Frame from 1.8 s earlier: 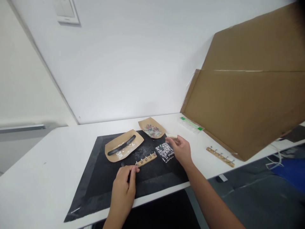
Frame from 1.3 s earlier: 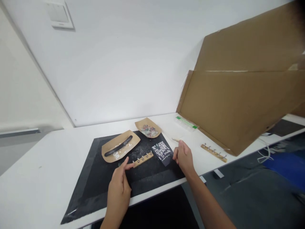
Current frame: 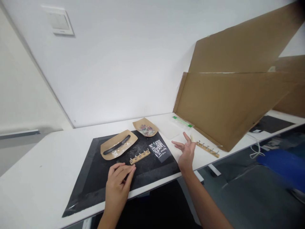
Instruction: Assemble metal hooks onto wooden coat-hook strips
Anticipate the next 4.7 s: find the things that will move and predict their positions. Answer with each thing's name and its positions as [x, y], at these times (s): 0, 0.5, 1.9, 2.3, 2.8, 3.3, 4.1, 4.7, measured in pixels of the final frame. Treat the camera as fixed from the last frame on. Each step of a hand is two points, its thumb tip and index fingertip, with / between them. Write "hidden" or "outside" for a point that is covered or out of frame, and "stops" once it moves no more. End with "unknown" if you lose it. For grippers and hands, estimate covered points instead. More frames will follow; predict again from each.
left hand: [133, 170]/[135, 168] [137, 171]/[135, 173] [131, 162]/[131, 159] [131, 162]/[131, 161] [132, 163]/[130, 162] [124, 161]/[127, 163] [125, 163]/[126, 160] [126, 164]/[127, 162]
right hand: [186, 142]/[183, 138] [183, 141]/[183, 136] [180, 140]/[180, 140] [179, 141]/[180, 140] [180, 141]/[179, 140] [176, 145]/[180, 139] [179, 146]/[178, 141] [165, 151]/[162, 150]

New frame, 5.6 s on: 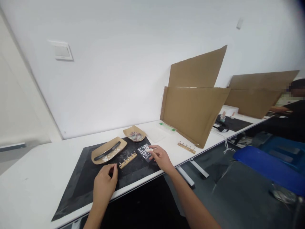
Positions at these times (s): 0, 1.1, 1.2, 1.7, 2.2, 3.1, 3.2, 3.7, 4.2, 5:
left hand: [116, 166]/[117, 166] [115, 165]/[115, 164] [116, 165]/[116, 160] [147, 161]/[150, 156] [145, 164]/[147, 159] [145, 167]/[147, 162] [145, 168]/[148, 162] [137, 165]/[142, 158] [126, 164]/[128, 149] [97, 142]/[95, 131]
right hand: [150, 150]/[149, 158] [148, 154]/[149, 160] [146, 156]/[148, 161] [149, 166]/[142, 158] [145, 173]/[141, 167] [147, 174]/[141, 169] [147, 173]/[141, 169] [159, 154]/[154, 149] [153, 160]/[155, 162] [137, 126]/[140, 129]

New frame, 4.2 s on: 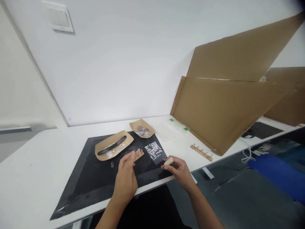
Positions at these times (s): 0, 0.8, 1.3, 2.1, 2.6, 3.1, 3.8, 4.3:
left hand: [132, 167]/[135, 151] [101, 136]/[99, 125] [101, 138]/[100, 128] [102, 139]/[103, 131] [103, 139]/[104, 133] [106, 141]/[108, 137] [104, 140]/[111, 133] [105, 140]/[111, 134]
right hand: [163, 166]/[165, 168] [146, 122]/[149, 126] [146, 124]/[153, 128] [145, 128]/[151, 131] [145, 129]/[146, 131] stops

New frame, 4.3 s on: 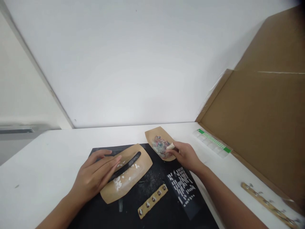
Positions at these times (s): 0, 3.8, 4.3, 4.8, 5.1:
right hand: [167, 149]/[170, 153] [153, 223]/[137, 211] outside/[134, 217] outside/[137, 205] [150, 191]/[155, 187]

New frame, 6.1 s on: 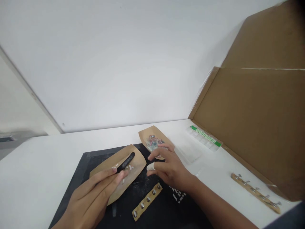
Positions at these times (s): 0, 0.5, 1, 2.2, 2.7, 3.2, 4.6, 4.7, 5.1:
right hand: [148, 171]/[154, 171] [149, 168]/[157, 169] [153, 158]/[154, 160] [167, 148]/[166, 147] [165, 149]/[166, 149] [165, 145]/[166, 145] [172, 137]/[173, 144] [172, 136]/[172, 143] [165, 143]/[168, 146]

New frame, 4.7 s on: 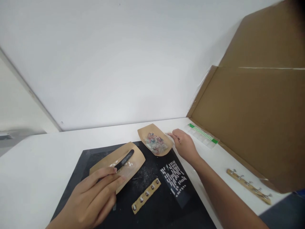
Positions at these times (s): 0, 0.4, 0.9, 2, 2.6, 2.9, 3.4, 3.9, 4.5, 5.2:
right hand: [171, 133]/[170, 141] [163, 141]/[167, 143] [160, 147]/[160, 145] [167, 134]/[164, 139] [166, 137]/[164, 144] [165, 137]/[163, 141] [163, 137]/[161, 142] [162, 140]/[170, 146] [161, 140]/[167, 143] [167, 136]/[170, 145]

